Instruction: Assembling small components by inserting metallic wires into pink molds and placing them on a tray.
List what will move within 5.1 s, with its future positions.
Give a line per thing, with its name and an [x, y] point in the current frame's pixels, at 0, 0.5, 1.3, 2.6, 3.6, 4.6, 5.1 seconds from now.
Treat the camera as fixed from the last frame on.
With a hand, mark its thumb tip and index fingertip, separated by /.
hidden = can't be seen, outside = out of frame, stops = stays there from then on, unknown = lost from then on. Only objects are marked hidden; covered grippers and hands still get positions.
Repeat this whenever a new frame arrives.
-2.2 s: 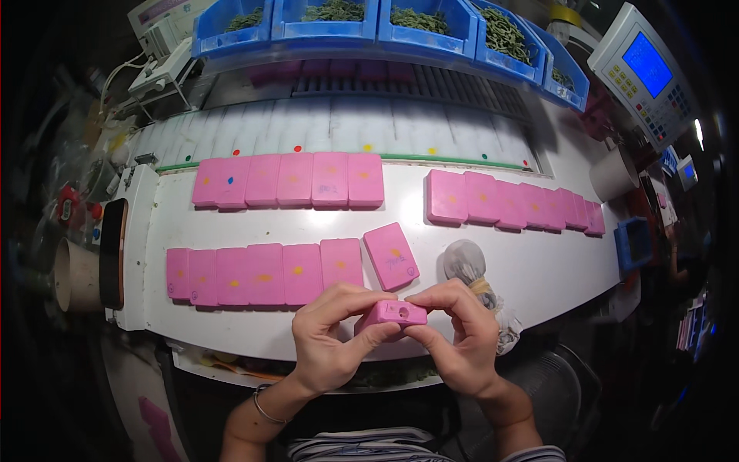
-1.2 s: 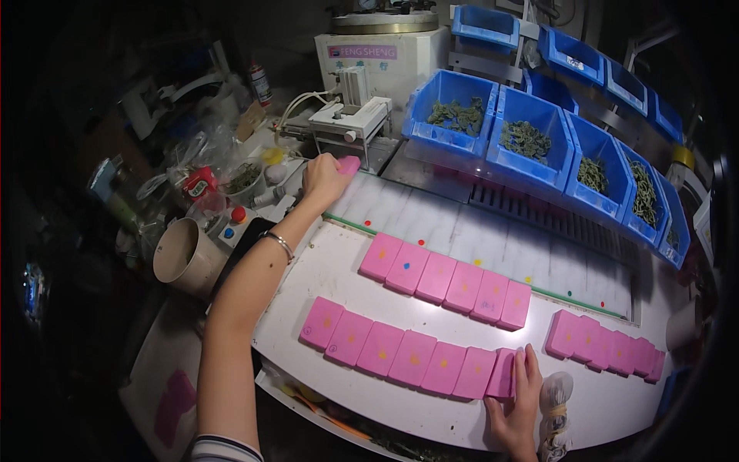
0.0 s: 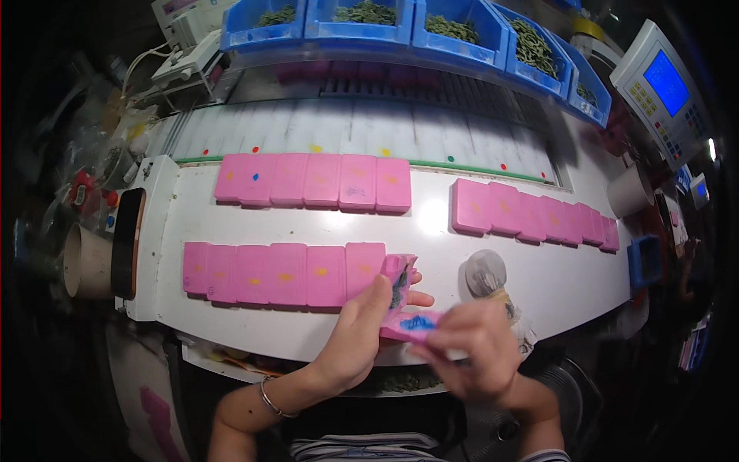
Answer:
pink rubber mold: [403, 307] [385, 336] [372, 336] [370, 349] [361, 359] [286, 309] [385, 318]
green wax ring pattern: [400, 289] [388, 315] [381, 328] [394, 319] [370, 334] hidden hidden
left hand: [377, 271]/[416, 278] [365, 281]/[410, 305] [367, 284]/[398, 285] [389, 340]/[396, 317] [387, 347]/[388, 331] [242, 242]/[314, 238] [362, 249]/[414, 277]
right hand: [412, 352]/[429, 339] [423, 298]/[413, 280] [396, 320]/[399, 306] [419, 328]/[428, 303] [423, 354]/[421, 360] [281, 146]/[281, 173] [489, 322]/[500, 264]

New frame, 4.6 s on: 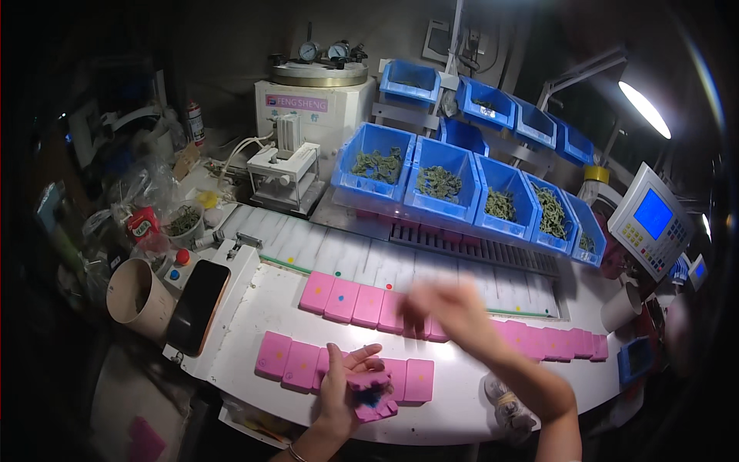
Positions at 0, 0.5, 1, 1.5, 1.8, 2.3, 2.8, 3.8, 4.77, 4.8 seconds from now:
pink rubber mold: [372, 395] [450, 400] [453, 396] [452, 399] [458, 375] [441, 387] [460, 392] [277, 213] hidden hidden
pink rubber mold: [419, 380] [419, 380] [419, 380] [419, 380] [419, 380] [419, 380] [419, 380] [430, 384] [420, 416] [425, 417]
tied cloth powder pouch: [506, 404] [497, 394] [477, 382] [473, 384] [447, 412] [474, 397] [482, 396] stops
left hand: [332, 344]/[382, 350] [426, 361]/[452, 382] [426, 357]/[447, 390] [425, 361]/[450, 372] [435, 379]/[444, 350] [424, 365]/[432, 353] [449, 396]/[451, 366] [377, 306]/[370, 306] [405, 376]/[435, 393] [408, 381]/[436, 397]
right hand: [405, 295]/[397, 310] [498, 415]/[510, 374] [474, 414]/[478, 380] [482, 415]/[497, 368] [466, 439]/[458, 404] [476, 425]/[476, 388] [443, 407]/[450, 389] [425, 400]/[454, 359] [432, 424]/[432, 406] [441, 410]/[439, 393]

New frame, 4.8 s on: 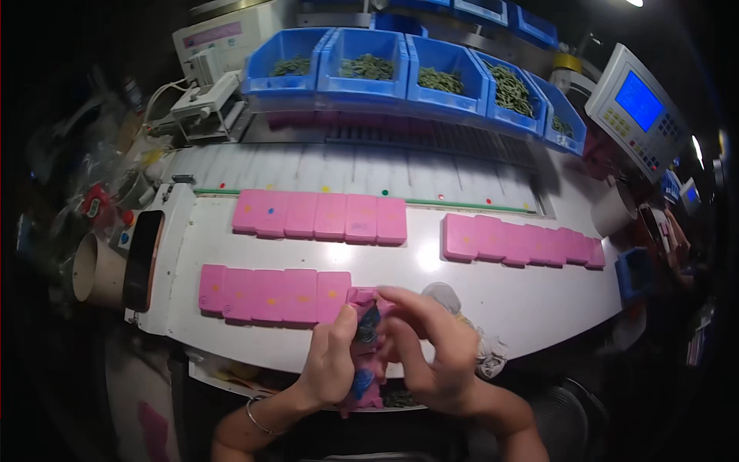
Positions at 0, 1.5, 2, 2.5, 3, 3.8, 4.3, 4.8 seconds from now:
pink rubber mold: [366, 346] [382, 359] [388, 359] [388, 360] [364, 349] [357, 323] [384, 324] [394, 330]
tied cloth powder pouch: [457, 318] [457, 318] [457, 318] [457, 318] [457, 318] [457, 318] [410, 297] [414, 293]
green wax ring pattern: [366, 329] [390, 319] [380, 332] [383, 329] [364, 324] hidden hidden hidden
left hand: [339, 298]/[387, 318] [389, 334]/[396, 318] [399, 342]/[401, 330] [400, 341]/[404, 329] [376, 328]/[376, 315] [337, 278]/[387, 298] [369, 274]/[398, 314] [372, 274]/[408, 311]
right hand: [385, 336]/[377, 312] [414, 330]/[421, 310] [408, 339]/[413, 324] [412, 340]/[420, 356] [392, 323]/[385, 328] [417, 318]/[408, 275] [439, 336]/[422, 290] [433, 338]/[423, 290]

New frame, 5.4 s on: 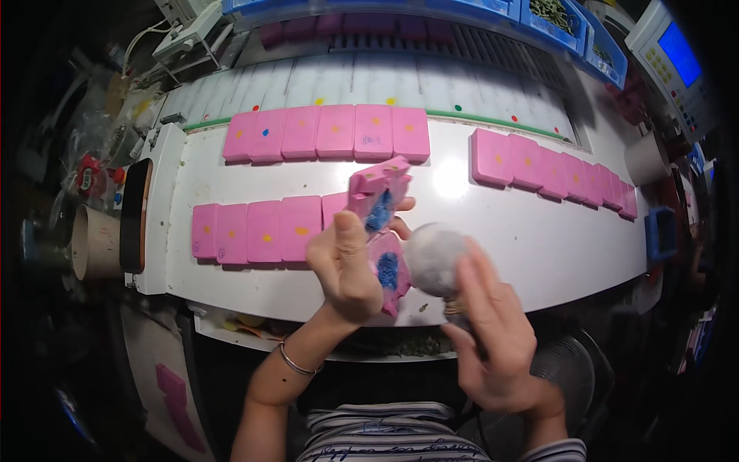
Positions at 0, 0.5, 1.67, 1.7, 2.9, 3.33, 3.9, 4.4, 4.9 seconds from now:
pink rubber mold: [385, 234] [418, 258] [195, 72] [196, 75] hidden hidden hidden hidden hidden
pink rubber mold: [335, 209] [335, 209] [347, 231] [347, 230] [391, 235] [392, 242] [351, 243] [344, 258] [350, 264]
tied cloth powder pouch: [445, 271] [473, 242] stops
green wax ring pattern: hidden hidden hidden hidden hidden hidden [354, 217] [356, 239] [363, 240]
left hand: [335, 214]/[396, 202] [366, 233]/[414, 249] [203, 69]/[183, 79] [204, 71]/[182, 79] [377, 207]/[415, 238] [366, 218]/[420, 238] [320, 188]/[389, 209] [331, 198]/[383, 250] [339, 194]/[388, 250]
right hand: [460, 329]/[457, 265] [449, 297]/[452, 225] [363, 281]/[350, 202] [363, 279]/[350, 201] [391, 279]/[407, 191] [393, 279]/[408, 207] [365, 326]/[343, 307] [369, 220]/[375, 220] [381, 225]/[386, 235]

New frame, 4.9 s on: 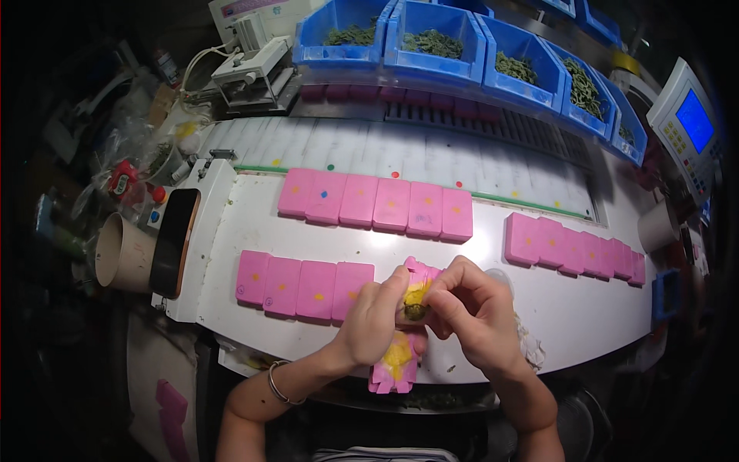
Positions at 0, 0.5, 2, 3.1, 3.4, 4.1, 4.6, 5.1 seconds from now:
pink rubber mold: [403, 329] [356, 404] [452, 389] [341, 350] [325, 343] [475, 346] [478, 341] [495, 328]
tied cloth powder pouch: [514, 318] [514, 318] [514, 318] [514, 318] [514, 318] [457, 301] [461, 301] [444, 335]
green wax ring pattern: [415, 310] [470, 269] [426, 329] hidden hidden hidden hidden hidden
left hand: [398, 268]/[432, 319] [434, 281]/[453, 286] [436, 346]/[442, 342] [335, 258]/[387, 270] [346, 255]/[412, 274] [408, 256]/[451, 293] [415, 258]/[456, 297] [402, 280]/[439, 266]
right hand: [433, 299]/[436, 307] [496, 262]/[483, 266] [451, 355]/[455, 338] [379, 4]/[382, 37] [427, 310]/[404, 290] [477, 354]/[467, 310] [484, 346]/[479, 304] [475, 386]/[457, 340]

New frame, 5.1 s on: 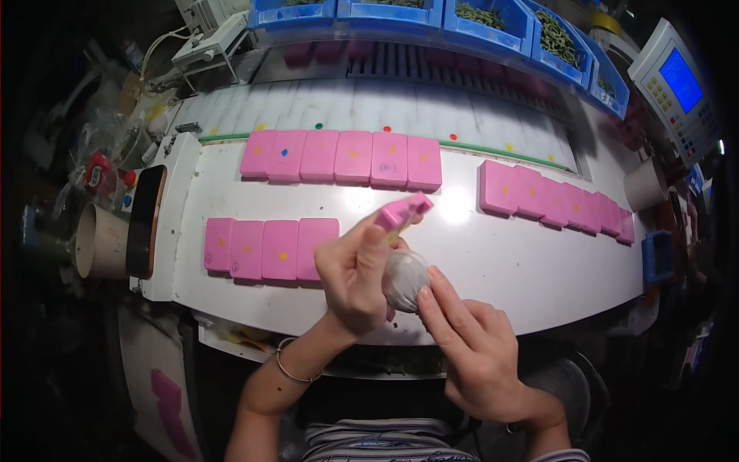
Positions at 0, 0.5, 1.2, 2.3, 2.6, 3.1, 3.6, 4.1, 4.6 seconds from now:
pink rubber mold: [398, 225] [368, 238] [368, 246] [200, 83] [202, 78] [180, 82] hidden hidden hidden
pink rubber mold: [316, 243] [316, 243] [316, 243] [326, 254] [325, 257] [394, 242] [376, 280] [372, 297] [370, 292]
tied cloth powder pouch: [412, 289] [458, 249] [471, 252] stops
green wax ring pattern: hidden hidden hidden hidden hidden hidden [373, 247] [378, 273] [380, 264]
left hand: [357, 226]/[403, 215] [337, 227]/[387, 236] [412, 284]/[412, 241] [219, 102]/[209, 99] [233, 98]/[217, 92] [379, 233]/[402, 249] [342, 220]/[397, 248] [351, 241]/[388, 289] [355, 226]/[397, 274]
right hand: [456, 347]/[429, 295] [472, 308]/[464, 245] [405, 283]/[415, 254] [334, 298]/[326, 226] [331, 290]/[333, 214] [371, 293]/[414, 211] [402, 310]/[389, 288] [395, 245]/[397, 239] [403, 241]/[401, 241]

